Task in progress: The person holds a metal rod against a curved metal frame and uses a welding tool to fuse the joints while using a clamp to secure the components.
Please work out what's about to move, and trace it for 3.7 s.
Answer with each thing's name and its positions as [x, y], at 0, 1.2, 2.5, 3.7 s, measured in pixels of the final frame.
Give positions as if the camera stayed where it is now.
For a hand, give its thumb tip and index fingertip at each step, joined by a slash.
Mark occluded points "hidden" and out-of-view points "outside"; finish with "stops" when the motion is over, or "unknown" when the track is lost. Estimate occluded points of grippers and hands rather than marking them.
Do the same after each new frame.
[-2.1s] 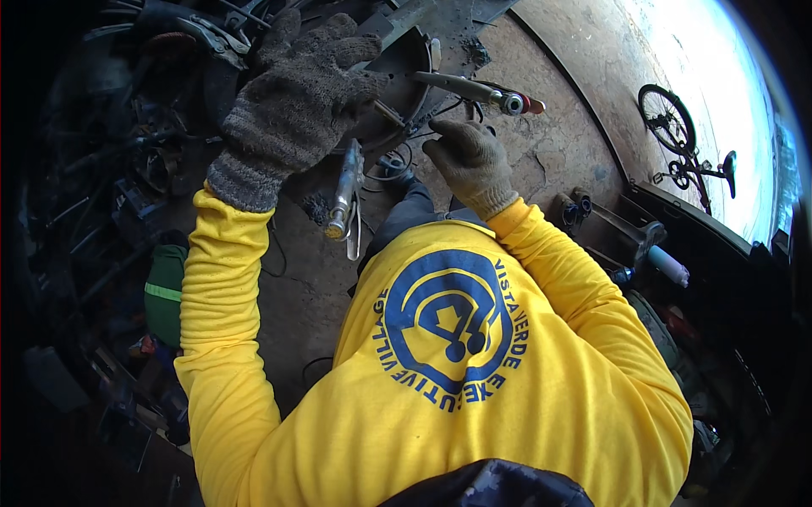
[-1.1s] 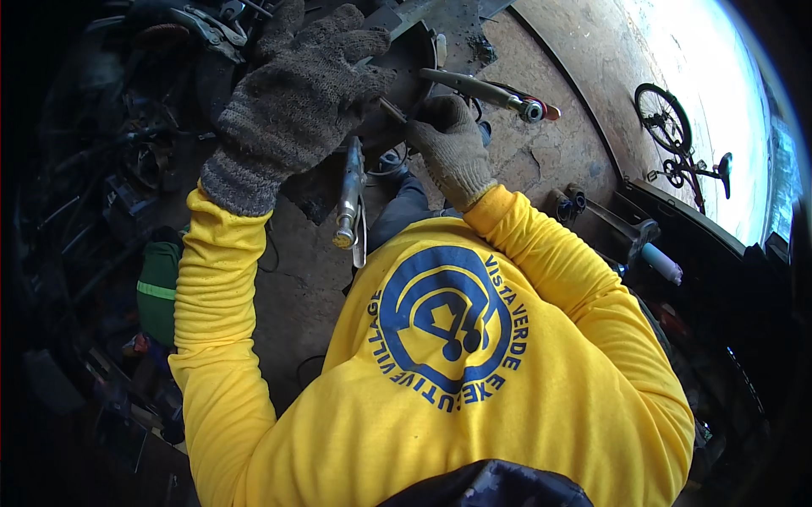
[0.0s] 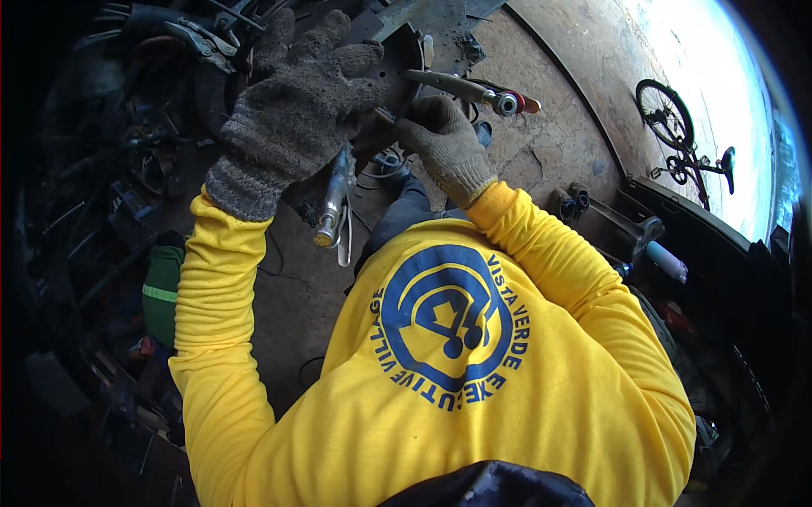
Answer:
left hand: [350, 112]/[371, 85] [375, 115]/[379, 93] stops
right hand: [396, 126]/[405, 114] [422, 127]/[419, 115] [413, 127]/[412, 114] [393, 127]/[412, 98]

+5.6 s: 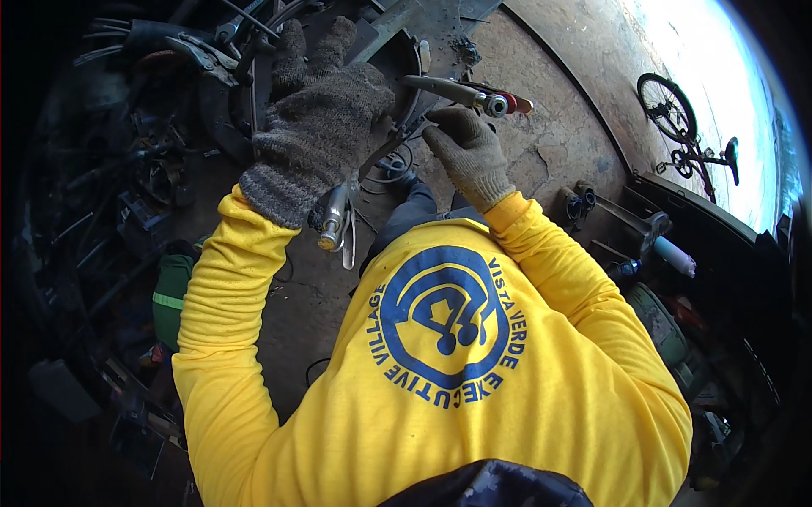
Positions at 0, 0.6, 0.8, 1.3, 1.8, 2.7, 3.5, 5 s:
curved thin metal rod: [396, 125] [392, 128] [391, 126] [359, 110] [344, 101] [353, 104] stops
left hand: [382, 112]/[383, 93] [376, 120]/[375, 103] [374, 120]/[375, 103] [346, 112]/[363, 74] [308, 95]/[339, 62] [317, 100]/[346, 70] stops
right hand: [425, 134]/[427, 116] [421, 135]/[426, 121] [406, 143]/[408, 125] [393, 138]/[393, 129] [390, 137]/[391, 127] [394, 138]/[393, 129] [411, 143]/[408, 127] [399, 137]/[397, 129]

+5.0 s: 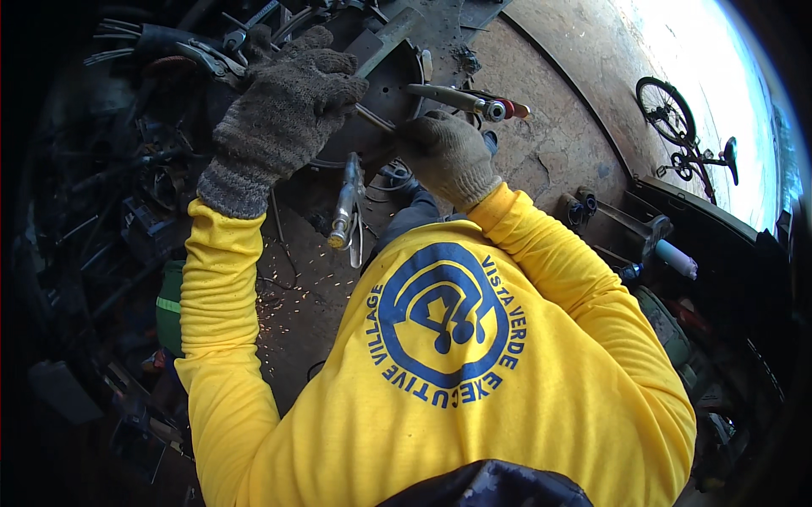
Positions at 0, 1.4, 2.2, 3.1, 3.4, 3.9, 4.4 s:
curved thin metal rod: [365, 112] [384, 125] [393, 130] [373, 119] [366, 115] [347, 99] [340, 104]
left hand: [331, 107]/[355, 83] [365, 124]/[374, 106] [371, 123]/[378, 113] [377, 129]/[409, 106] [352, 115]/[379, 77] [303, 96]/[339, 61] [306, 98]/[329, 68]
right hand: [404, 143]/[402, 135] [403, 143]/[401, 136] [433, 146]/[433, 130] [402, 144]/[400, 137] [401, 143]/[400, 136] [402, 142]/[399, 135] [395, 145]/[396, 133]

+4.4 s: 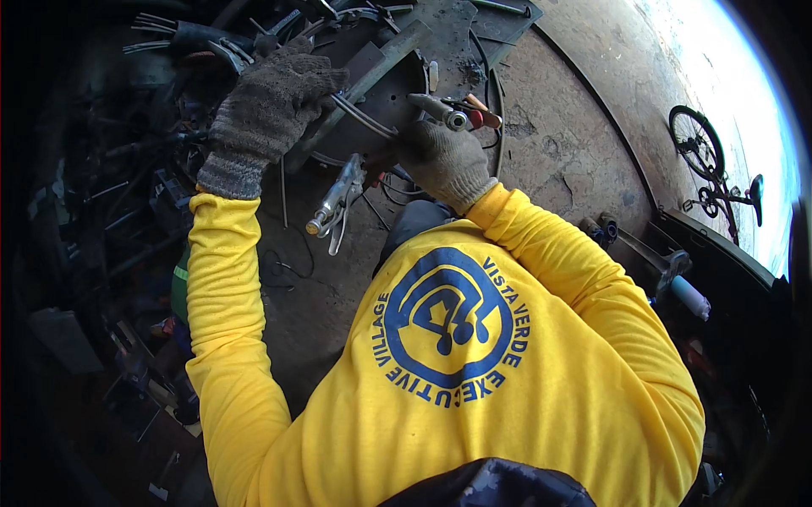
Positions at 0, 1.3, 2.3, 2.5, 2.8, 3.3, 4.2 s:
curved thin metal rod: [351, 108] [349, 93] [359, 115] [361, 106] [371, 99] [370, 111] [333, 99]
left hand: [319, 101]/[340, 74] [278, 97]/[294, 68] [270, 146]/[276, 111] [280, 143]/[284, 102] [298, 136]/[302, 95] [290, 132]/[297, 111] [254, 70]/[274, 44]
right hand: [402, 150]/[405, 139] [411, 161]/[410, 151] [451, 158]/[437, 154] [453, 146]/[437, 146] [457, 139]/[437, 143] [451, 145]/[436, 145] [414, 144]/[422, 112]

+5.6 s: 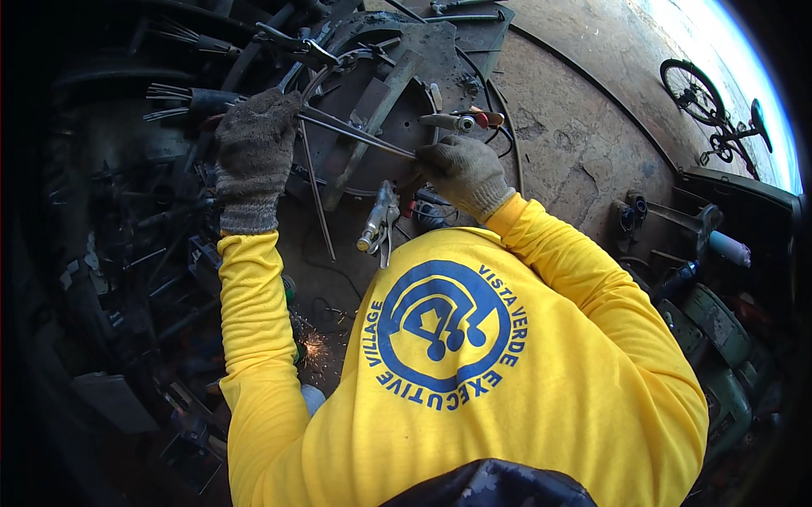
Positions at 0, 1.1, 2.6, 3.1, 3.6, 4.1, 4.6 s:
curved thin metal rod: [355, 136] [392, 148] [413, 156] stops
left hand: [285, 119]/[297, 95] [369, 149]/[384, 122] [394, 157]/[401, 145] [395, 161]/[398, 146] [396, 163]/[400, 148] [402, 161]/[410, 142] [397, 158]/[409, 141]
right hand: [425, 165]/[422, 158] [426, 165]/[424, 157] [449, 173]/[451, 149] [441, 179]/[439, 160] [425, 177]/[424, 164] [426, 178]/[425, 162] [484, 164]/[487, 150]

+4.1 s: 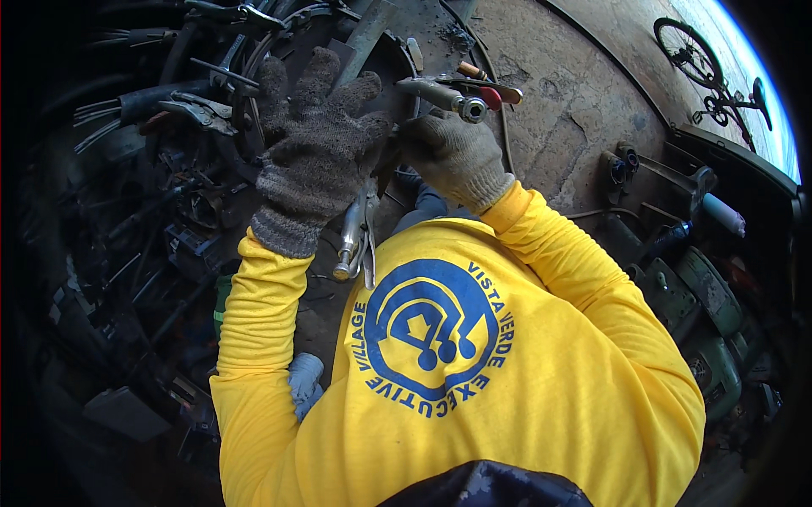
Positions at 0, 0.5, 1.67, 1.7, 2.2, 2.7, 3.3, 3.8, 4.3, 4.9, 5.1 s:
right hand: [409, 151]/[405, 132] [475, 129]/[478, 112] [403, 147]/[406, 134] [403, 147]/[405, 134] [402, 146]/[406, 136] [443, 123]/[444, 116] [401, 141]/[415, 124] [400, 139]/[413, 118] [411, 133]/[418, 123] [436, 127]/[439, 119] [410, 142]/[425, 121]

